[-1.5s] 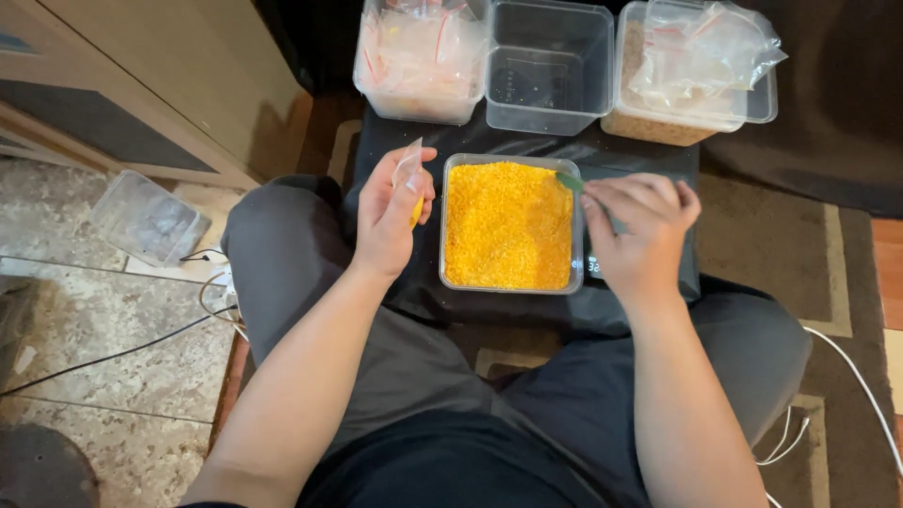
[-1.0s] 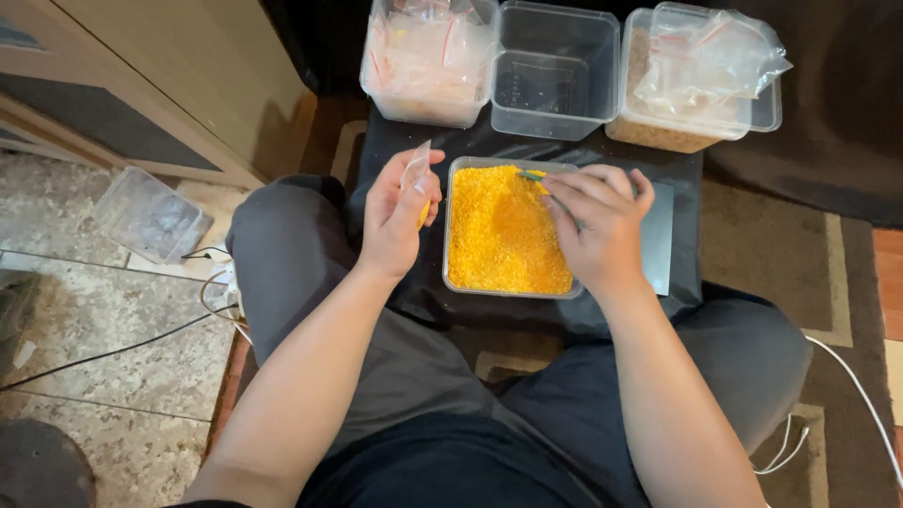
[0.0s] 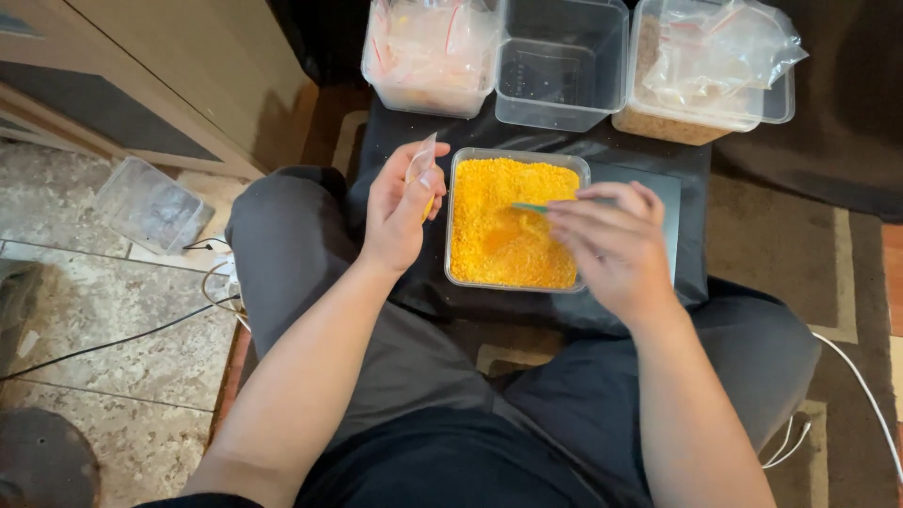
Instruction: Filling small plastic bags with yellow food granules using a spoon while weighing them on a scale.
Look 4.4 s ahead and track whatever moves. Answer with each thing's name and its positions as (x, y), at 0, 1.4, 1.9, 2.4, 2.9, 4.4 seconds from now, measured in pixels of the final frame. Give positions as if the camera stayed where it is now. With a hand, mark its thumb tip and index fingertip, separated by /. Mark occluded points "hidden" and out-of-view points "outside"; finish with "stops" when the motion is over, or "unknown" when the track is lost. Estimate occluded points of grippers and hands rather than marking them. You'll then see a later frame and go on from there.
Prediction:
green plastic spoon: (538, 209) (538, 225) (557, 250) (569, 227) (578, 227) (527, 221)
right hand: (553, 228)/(548, 220) (561, 223)/(565, 220) (583, 243)/(585, 240) (599, 226)/(601, 222) (607, 225)/(609, 219) (555, 216)/(559, 220)

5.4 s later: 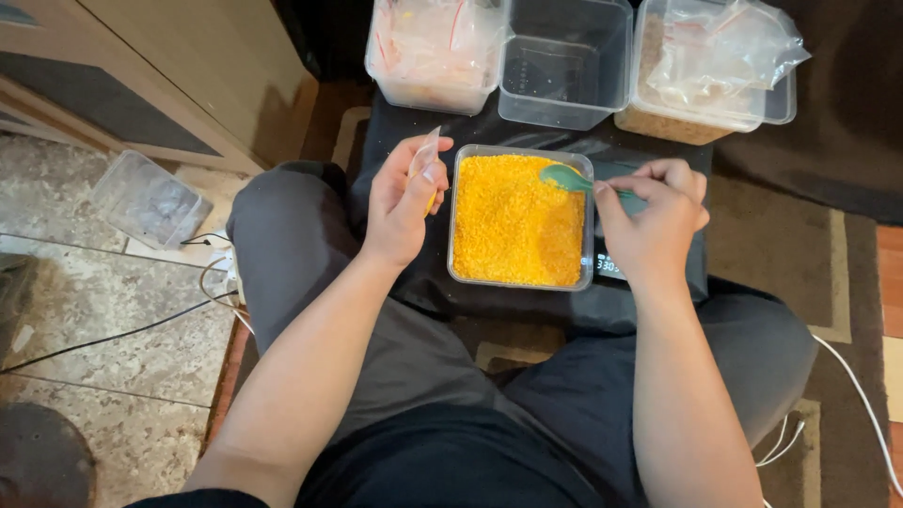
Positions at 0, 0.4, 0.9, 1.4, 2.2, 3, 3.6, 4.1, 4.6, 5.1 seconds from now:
green plastic spoon: (578, 182) (535, 208) (586, 197) (550, 221) (523, 241) (569, 194) (532, 224) (552, 205) (531, 221) (518, 218)
right hand: (602, 189)/(608, 191) (555, 207)/(559, 207) (611, 204)/(615, 207) (579, 217)/(582, 223) (551, 238)/(558, 247) (593, 195)/(598, 216) (558, 227)/(563, 238) (575, 208)/(581, 222) (550, 224)/(554, 231) (530, 235)/(525, 233)

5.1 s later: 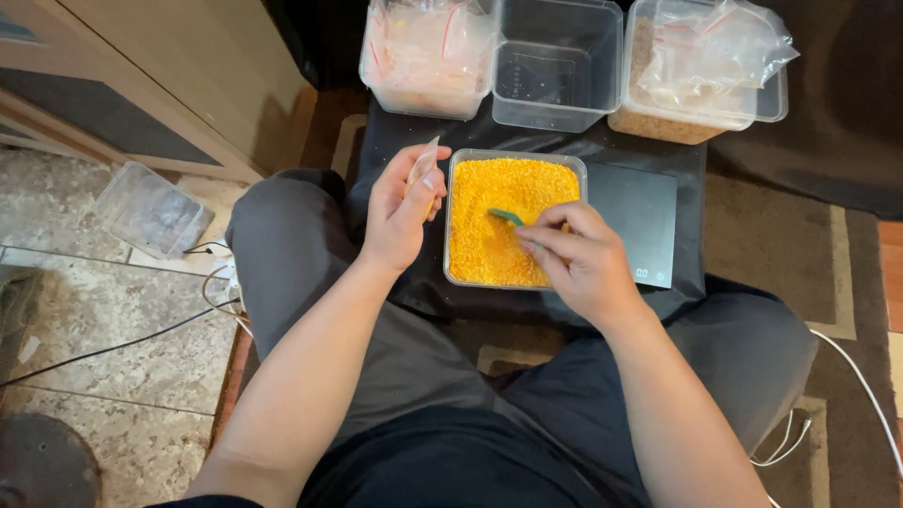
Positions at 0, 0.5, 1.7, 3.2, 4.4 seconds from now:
green plastic spoon: (512, 219) (556, 212) (563, 199) (557, 204) (577, 198)
small clear zip bag: (423, 172) (425, 173) (474, 211) (466, 215) (479, 206)
left hand: (431, 173)/(446, 156) (439, 177)/(450, 156) (503, 228)/(490, 184) (490, 234)/(474, 185) (510, 222)/(493, 177)
right hand: (525, 236)/(520, 234) (576, 206)/(565, 209) (595, 196)/(590, 191) (594, 194)/(588, 185) (606, 198)/(602, 195)

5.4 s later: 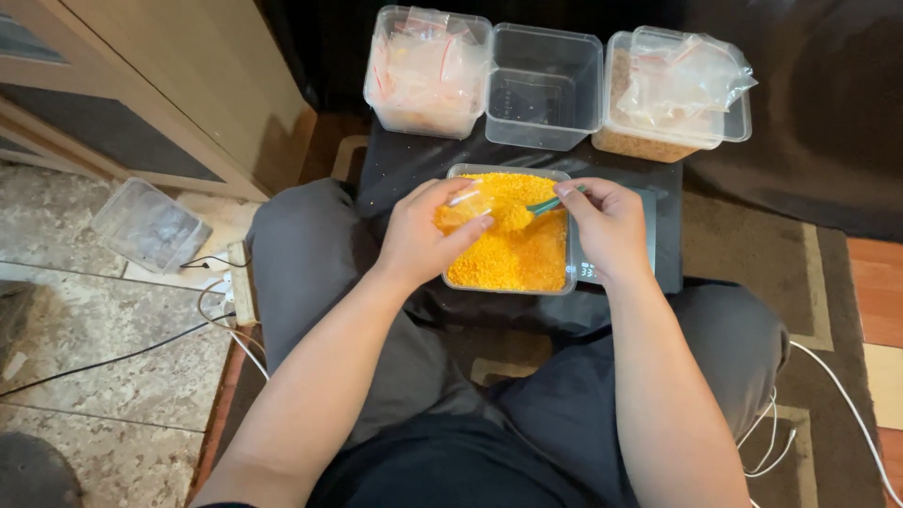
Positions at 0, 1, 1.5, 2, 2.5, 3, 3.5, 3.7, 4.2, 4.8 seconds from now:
green plastic spoon: (539, 209) (503, 221) (554, 212) (531, 223) (549, 208) (552, 207) (560, 199) (520, 227) (548, 219) (513, 225)
small clear zip bag: (463, 210) (469, 223) (449, 207) (465, 209) (471, 213) (477, 217) (476, 221) stops
left hand: (490, 221)/(470, 184) (495, 235)/(486, 195) (472, 217)/(469, 176) (486, 226)/(479, 183) (496, 228)/(482, 190) (500, 234)/(485, 194) stops
right hand: (562, 188)/(555, 182) (522, 223)/(518, 215) (575, 207)/(566, 206) (544, 216)/(539, 211) (579, 199)/(577, 188) (581, 202)/(582, 190) (584, 202)/(582, 197) (533, 227)/(529, 222) (574, 207)/(571, 196) (528, 233)/(526, 227)

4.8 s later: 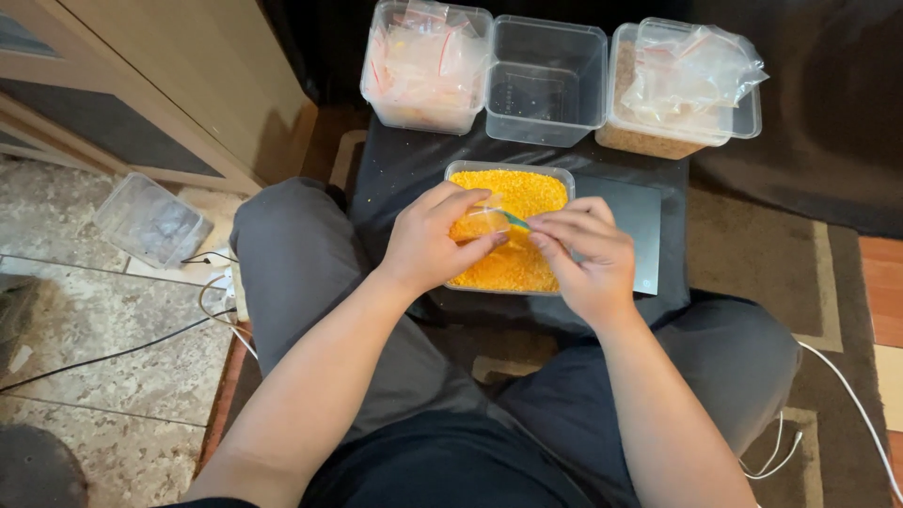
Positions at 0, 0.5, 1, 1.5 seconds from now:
green plastic spoon: (515, 222) (548, 211) (529, 217) (513, 219)
small clear zip bag: (480, 220) (456, 200) (439, 194) (460, 201)
left hand: (501, 234)/(491, 195) (477, 217)/(466, 176) (461, 210)/(446, 168) (475, 216)/(461, 177)
right hand: (530, 230)/(528, 224) (566, 206)/(561, 204) (545, 213)/(541, 214) (527, 224)/(522, 224)

